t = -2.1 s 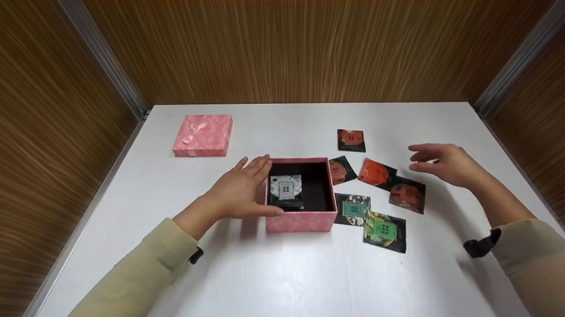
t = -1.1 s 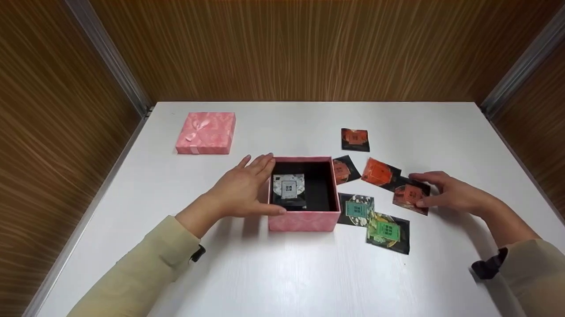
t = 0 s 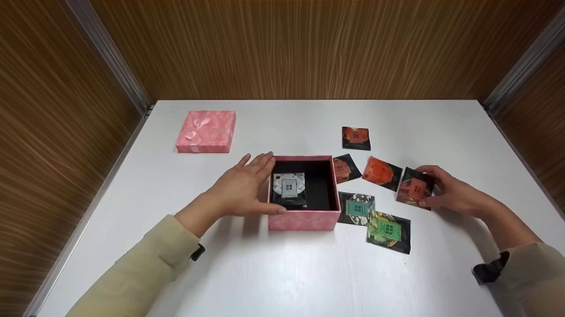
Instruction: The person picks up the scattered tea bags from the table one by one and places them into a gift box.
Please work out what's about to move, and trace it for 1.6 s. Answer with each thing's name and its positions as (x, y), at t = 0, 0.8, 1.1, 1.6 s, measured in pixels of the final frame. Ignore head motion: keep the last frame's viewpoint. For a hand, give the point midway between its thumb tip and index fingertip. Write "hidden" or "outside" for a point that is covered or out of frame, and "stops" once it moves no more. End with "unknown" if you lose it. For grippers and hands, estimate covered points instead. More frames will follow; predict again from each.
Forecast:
dark red and black tea bag: (415, 188) (422, 184) (425, 182) (403, 165)
right hand: (420, 184) (430, 175) (439, 164) (415, 158)

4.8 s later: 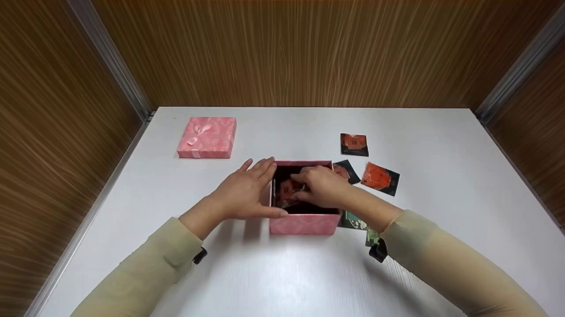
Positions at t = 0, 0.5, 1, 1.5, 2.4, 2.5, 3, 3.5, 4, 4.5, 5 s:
right hand: (296, 185) (298, 180) (355, 137) (390, 142) (383, 169) (384, 169) (383, 170) (382, 170) (382, 170) (382, 172) (386, 171)

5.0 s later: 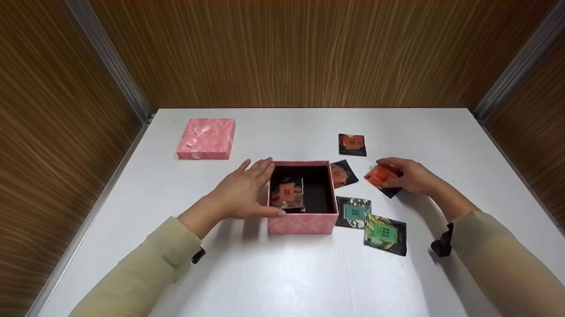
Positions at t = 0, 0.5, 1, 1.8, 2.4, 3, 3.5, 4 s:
bright orange and black tea bag: (383, 180) (393, 174) (383, 164) (352, 158) (329, 164) (312, 175) (298, 181) (292, 186)
right hand: (384, 171) (394, 163) (387, 157) (362, 153) (337, 160) (313, 167) (299, 173) (293, 178)

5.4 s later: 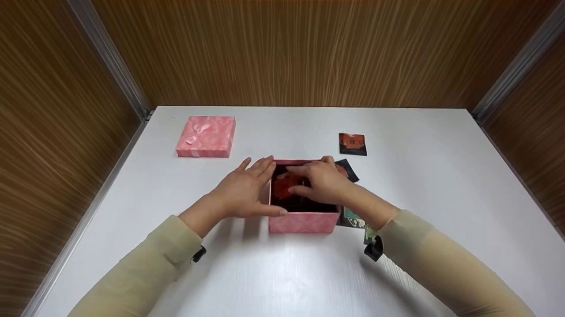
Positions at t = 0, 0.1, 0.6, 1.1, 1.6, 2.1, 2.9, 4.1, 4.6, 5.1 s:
rust orange and black tea bag: (352, 144) (352, 144) (352, 144) (352, 144) (352, 144) (352, 144) (354, 141) (368, 151) (381, 154) (382, 148)
right hand: (293, 178) (295, 173) (342, 145) (375, 144) (377, 135) (365, 138) (360, 137) (369, 149) (383, 149) (382, 144)

